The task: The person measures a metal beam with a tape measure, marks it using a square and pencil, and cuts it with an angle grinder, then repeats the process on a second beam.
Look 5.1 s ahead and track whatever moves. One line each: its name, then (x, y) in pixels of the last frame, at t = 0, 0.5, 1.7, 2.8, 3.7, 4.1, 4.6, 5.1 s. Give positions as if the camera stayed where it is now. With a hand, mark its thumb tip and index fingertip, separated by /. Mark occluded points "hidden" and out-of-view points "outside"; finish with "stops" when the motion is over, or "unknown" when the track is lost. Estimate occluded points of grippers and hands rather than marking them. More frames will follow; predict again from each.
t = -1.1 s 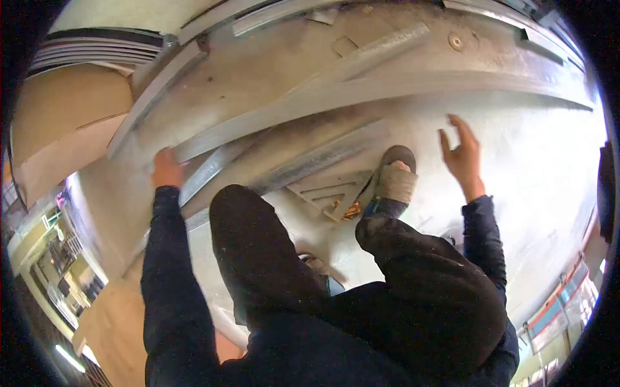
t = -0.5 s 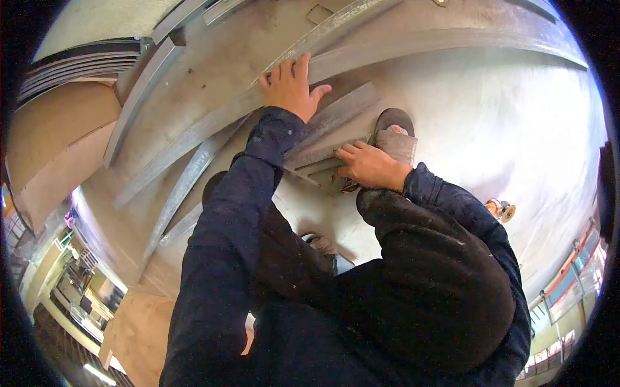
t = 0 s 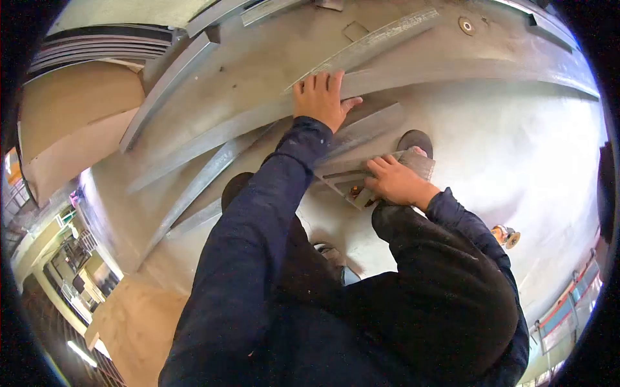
long metal beam: (344, 85) (351, 84) (424, 70) (395, 66) (328, 85) (328, 85) (312, 92) (274, 113)
triangular metal square: (353, 181) (466, 145) (463, 149) stops
orange and black tape measure: (359, 194) (359, 194) (413, 175) (414, 176) (297, 125) (312, 138) hidden hidden
left hand: (361, 101)/(340, 71) (367, 131)/(360, 106) (380, 97)/(373, 58) (308, 123)/(291, 78) (324, 135)/(311, 112) (304, 121)/(307, 120) (359, 87)/(349, 75) (237, 144)/(225, 134)
right hand: (378, 189)/(371, 182) (482, 146)/(474, 147) (413, 176)/(416, 159) (417, 179)/(413, 161) (375, 183)/(371, 170) (345, 207)/(340, 207) (353, 201)/(346, 196) (370, 190)/(374, 183)

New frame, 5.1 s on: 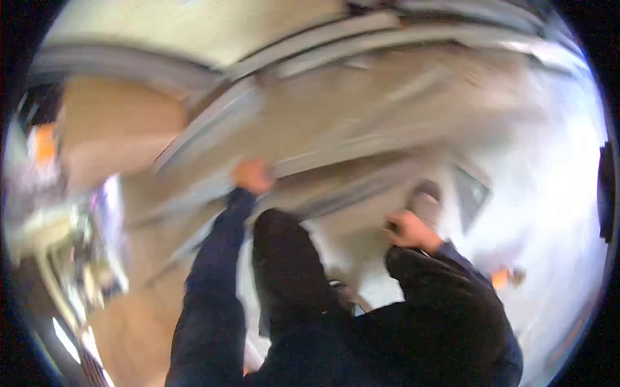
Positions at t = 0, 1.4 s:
long metal beam: (310, 160) (361, 153)
left hand: (274, 182)/(265, 172) (303, 185)/(295, 163)
right hand: (388, 233)/(392, 227) (417, 208)/(415, 200)

